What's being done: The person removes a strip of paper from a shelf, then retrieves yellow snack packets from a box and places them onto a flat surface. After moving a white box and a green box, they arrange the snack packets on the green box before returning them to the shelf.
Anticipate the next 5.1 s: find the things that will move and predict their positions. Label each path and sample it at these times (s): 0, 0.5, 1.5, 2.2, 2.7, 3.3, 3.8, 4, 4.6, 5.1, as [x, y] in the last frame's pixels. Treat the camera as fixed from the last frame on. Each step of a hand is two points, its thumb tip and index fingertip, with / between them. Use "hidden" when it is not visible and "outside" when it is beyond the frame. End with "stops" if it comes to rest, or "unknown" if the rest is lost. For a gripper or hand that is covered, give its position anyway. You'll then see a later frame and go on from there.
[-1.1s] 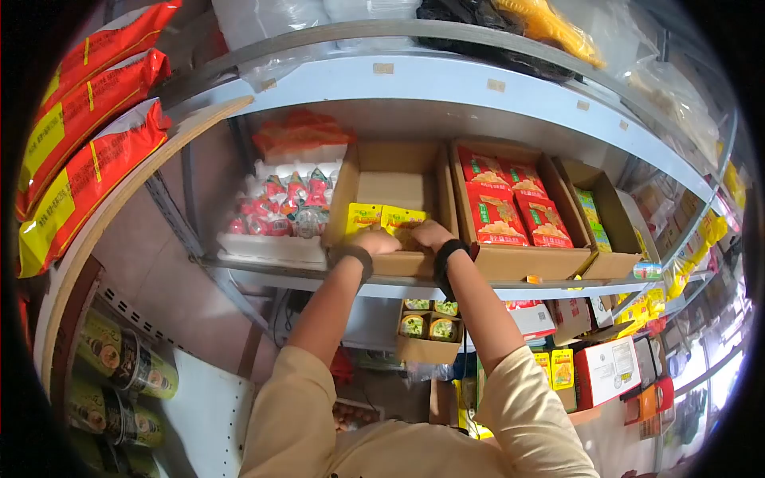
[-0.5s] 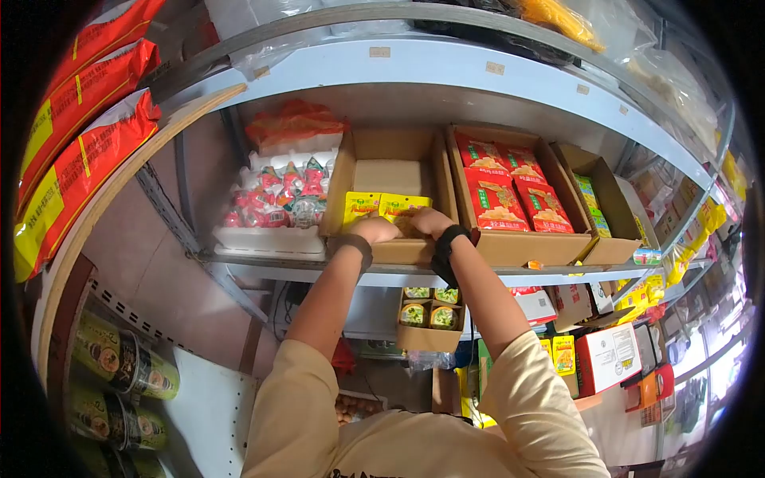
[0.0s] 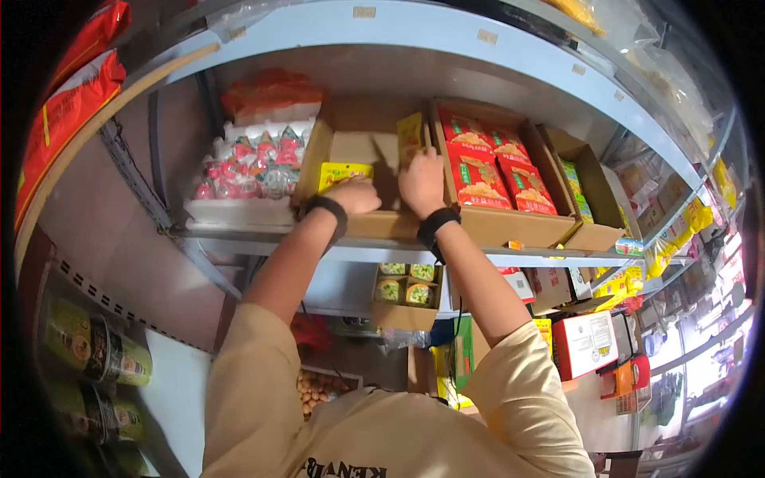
yellow snack packet: [410, 139] [408, 167] [393, 182] [401, 183] [402, 186] [393, 181] [393, 182] [393, 182] [395, 181] [388, 182]
left hand: [371, 207]/[368, 202] [380, 205]/[365, 194] [366, 199]/[362, 190] [358, 203]/[368, 197] [353, 204]/[352, 191] [352, 200]/[345, 194] [353, 205]/[345, 197] [353, 205]/[346, 196] [353, 193]/[348, 192] [340, 173]/[338, 159]
right hand: [407, 168]/[413, 160] [410, 164]/[410, 167] [380, 211]/[379, 207] [370, 208]/[369, 203] [375, 207]/[371, 205] [377, 203]/[380, 207] [376, 214]/[371, 214] [376, 216]/[371, 216] [375, 218]/[369, 219] [361, 195]/[361, 196]

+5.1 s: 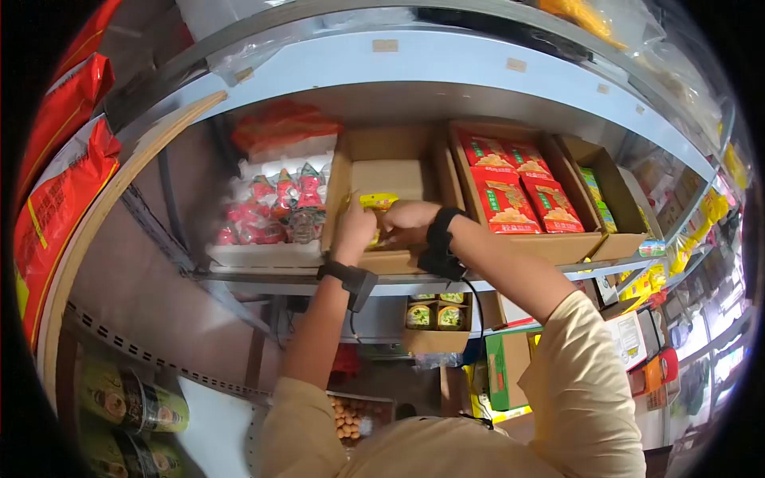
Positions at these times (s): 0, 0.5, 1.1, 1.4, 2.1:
yellow snack packet: [375, 206] [375, 181] [377, 187] [374, 182] [382, 181]
left hand: [366, 209]/[362, 194] [348, 198]/[346, 184] [352, 203]/[352, 186] [388, 234]/[389, 232] [392, 237]/[390, 238]
right hand: [390, 231]/[391, 233] [400, 163]/[399, 166] [400, 216]/[376, 205] [396, 217]/[373, 197] [377, 210]/[372, 197]

